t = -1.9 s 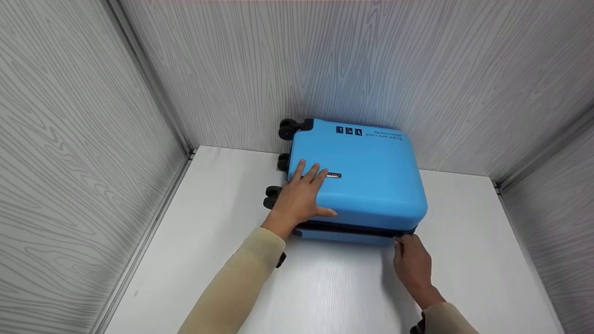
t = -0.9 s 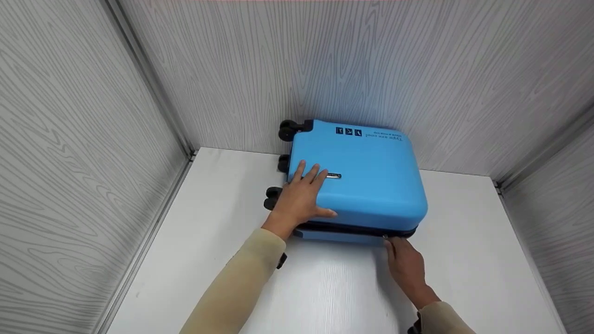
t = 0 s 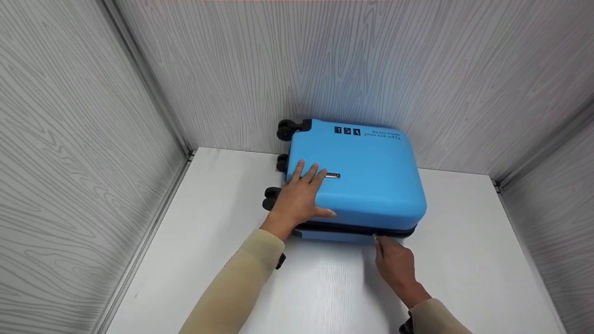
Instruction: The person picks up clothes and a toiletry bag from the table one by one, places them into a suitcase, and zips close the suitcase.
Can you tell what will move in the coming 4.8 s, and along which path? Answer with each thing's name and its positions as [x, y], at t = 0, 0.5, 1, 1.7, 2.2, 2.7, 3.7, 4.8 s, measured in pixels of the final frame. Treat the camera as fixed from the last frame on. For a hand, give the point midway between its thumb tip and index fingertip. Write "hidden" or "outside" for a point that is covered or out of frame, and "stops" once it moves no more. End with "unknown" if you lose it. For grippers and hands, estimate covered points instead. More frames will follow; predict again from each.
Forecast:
right hand: [372, 237] [366, 236] [366, 236] [362, 237] [352, 236] [349, 235] [333, 236] [309, 235]

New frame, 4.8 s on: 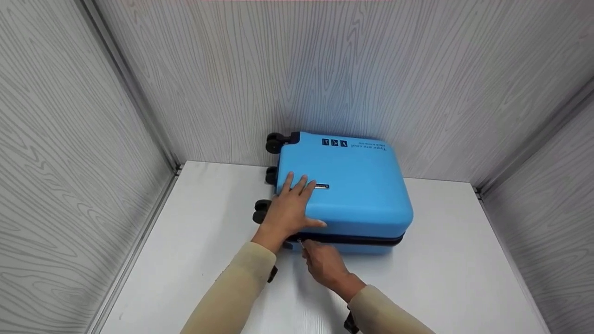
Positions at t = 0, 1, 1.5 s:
right hand: [300, 246] [339, 222] [373, 201]

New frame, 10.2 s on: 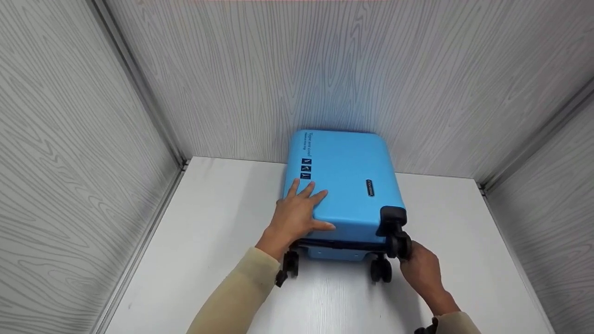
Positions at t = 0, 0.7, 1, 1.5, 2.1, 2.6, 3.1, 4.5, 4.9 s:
right hand: [399, 252] [394, 248] [387, 248] [376, 252] [377, 254] [375, 254] [365, 250] [342, 250] [335, 249]

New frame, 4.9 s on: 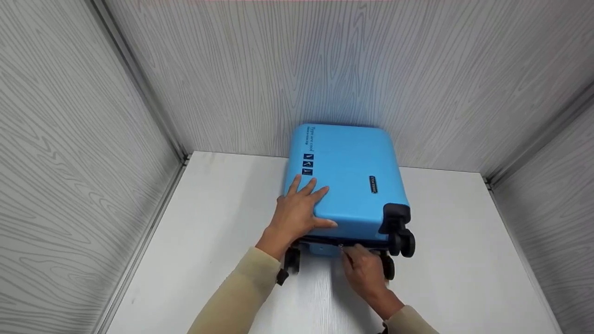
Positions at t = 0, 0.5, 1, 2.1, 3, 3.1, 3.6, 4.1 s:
left hand: [329, 201] [329, 201] [329, 201] [333, 220] [328, 249] stops
right hand: [337, 246] [331, 246] [336, 247] [360, 201] [358, 204] unknown

